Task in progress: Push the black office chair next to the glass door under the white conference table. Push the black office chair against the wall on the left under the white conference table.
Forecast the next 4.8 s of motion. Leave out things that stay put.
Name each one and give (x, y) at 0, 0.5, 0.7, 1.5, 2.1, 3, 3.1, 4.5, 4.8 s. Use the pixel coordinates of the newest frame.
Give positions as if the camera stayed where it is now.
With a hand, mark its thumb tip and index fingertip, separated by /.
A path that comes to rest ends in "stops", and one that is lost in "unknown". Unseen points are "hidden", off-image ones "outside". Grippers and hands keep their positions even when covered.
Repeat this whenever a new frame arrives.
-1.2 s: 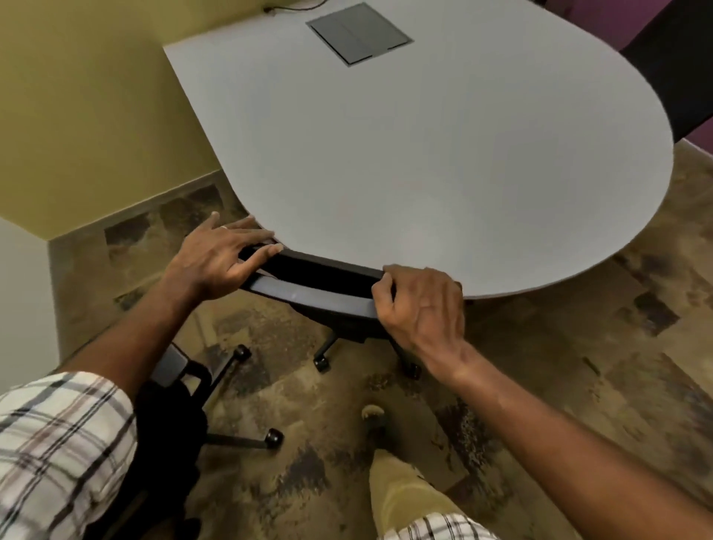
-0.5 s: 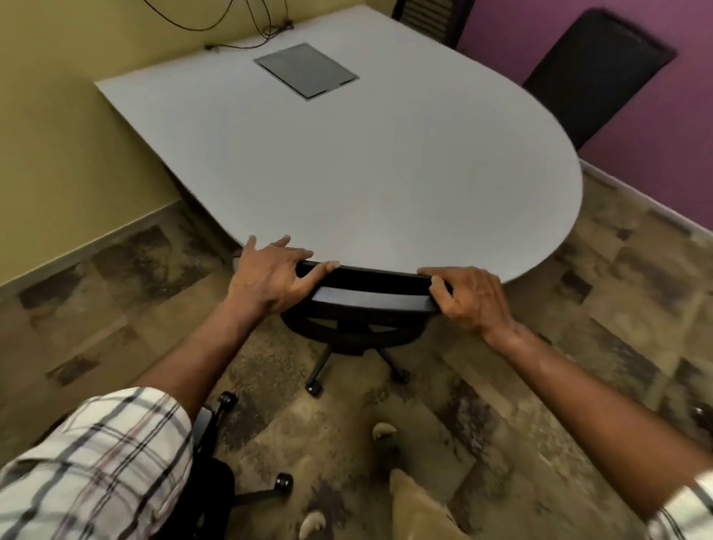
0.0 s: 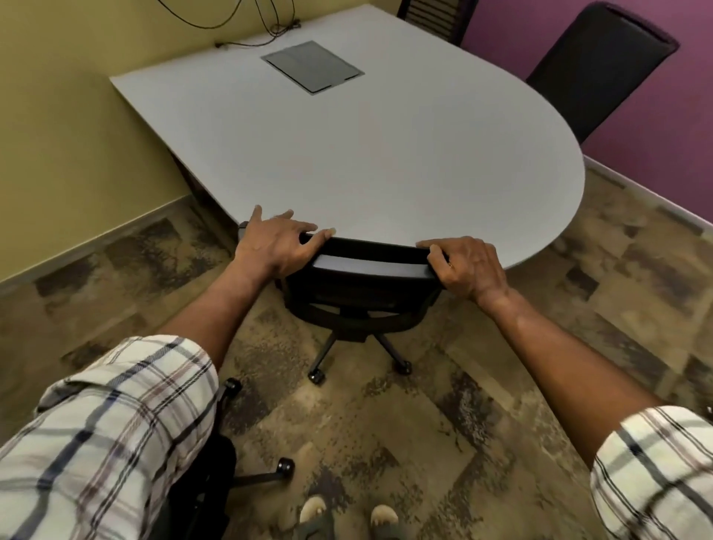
black office chair: (203, 484) (203, 484) (203, 484) (203, 484) (203, 484) outside outside (27, 441) outside
left hand: (331, 229)/(311, 229) (326, 301)/(285, 266) (330, 345)/(285, 305) outside unknown
right hand: (436, 244)/(424, 249) (451, 272)/(458, 241) (442, 300)/(449, 267) outside/(304, 519) outside outside outside outside outside

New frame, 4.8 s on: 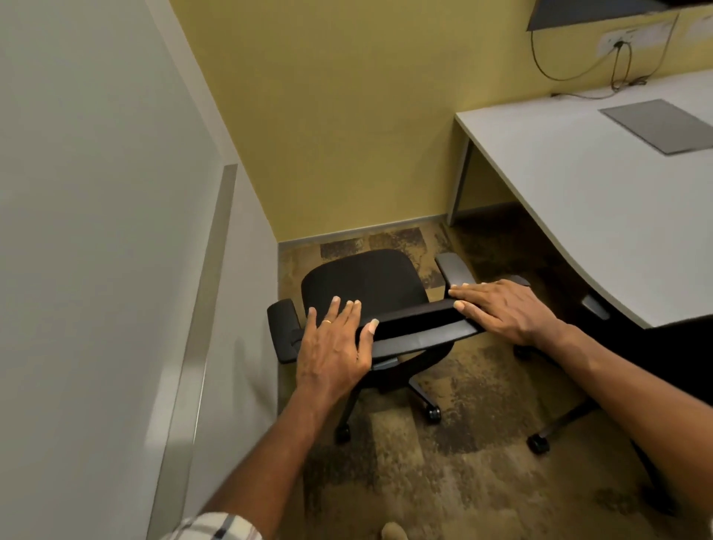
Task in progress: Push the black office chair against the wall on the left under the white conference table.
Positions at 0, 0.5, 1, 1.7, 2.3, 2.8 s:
black office chair: (381, 328) (388, 284) (401, 209) (470, 142) (481, 123) (489, 111)
left hand: (370, 327)/(357, 306) (350, 266)/(357, 258) (387, 193)/(396, 196) (456, 130)/(462, 139) (485, 104)/(493, 113) (493, 92)/(500, 105)
right hand: (462, 303)/(452, 293) (436, 293)/(439, 280) (452, 214)/(460, 214) (501, 150)/(510, 156) (518, 119)/(525, 132) (517, 111)/(521, 127)

